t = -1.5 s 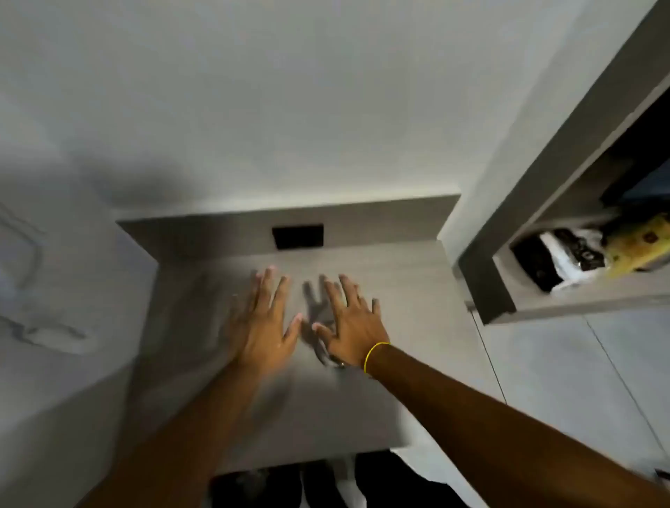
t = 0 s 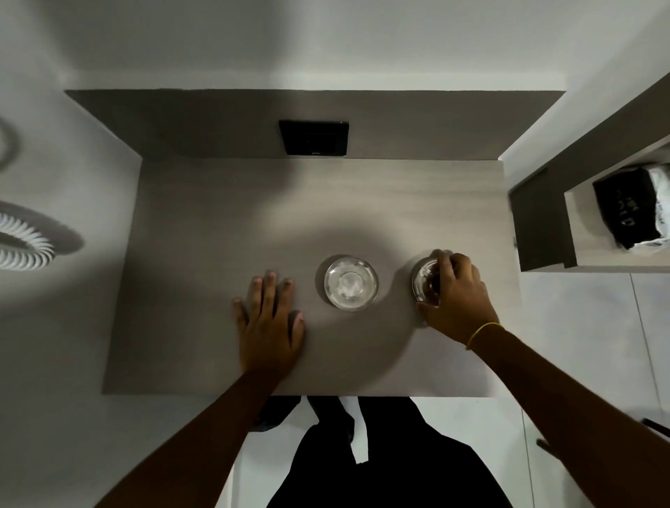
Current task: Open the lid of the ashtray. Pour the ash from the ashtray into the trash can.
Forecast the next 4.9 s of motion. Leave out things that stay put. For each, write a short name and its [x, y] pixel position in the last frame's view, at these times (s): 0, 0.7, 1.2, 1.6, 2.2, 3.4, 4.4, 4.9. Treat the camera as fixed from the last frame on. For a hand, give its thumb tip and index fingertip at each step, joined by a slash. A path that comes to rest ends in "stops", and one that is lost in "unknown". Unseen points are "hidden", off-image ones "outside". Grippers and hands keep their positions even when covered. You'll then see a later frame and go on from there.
round metal ashtray bowl: [351, 283] [351, 283] [349, 284] [297, 343] [227, 430] [246, 403] stops
left hand: [296, 314]/[282, 282] [296, 314]/[282, 282] [298, 313]/[283, 282] [261, 370]/[246, 343] [241, 496]/[218, 473] [258, 480]/[234, 460] [265, 475]/[238, 455] [269, 475]/[242, 455]
right hand: [419, 308]/[442, 254] [392, 286]/[404, 252] [365, 282]/[359, 266] [322, 333]/[304, 320] [245, 423]/[204, 422] [259, 393]/[235, 405] [255, 390]/[228, 401] [254, 386]/[246, 389]

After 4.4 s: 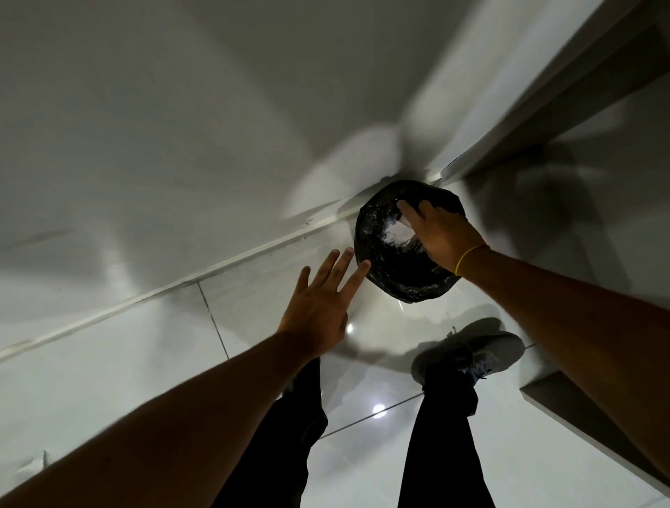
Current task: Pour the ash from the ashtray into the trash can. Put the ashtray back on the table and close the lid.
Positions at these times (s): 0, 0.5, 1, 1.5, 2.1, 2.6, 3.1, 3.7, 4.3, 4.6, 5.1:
round metal ashtray bowl: [408, 224] [412, 230] [408, 223] [415, 215] [598, 254] hidden outside outside outside outside hidden
left hand: [341, 310]/[361, 258] [340, 315]/[360, 263] [342, 318]/[363, 268] [337, 315]/[369, 265] [396, 316]/[475, 234] unknown
right hand: [438, 238]/[405, 203] [443, 233]/[433, 222] [440, 229]/[407, 202] [426, 228]/[403, 202] [587, 295]/[634, 222] unknown

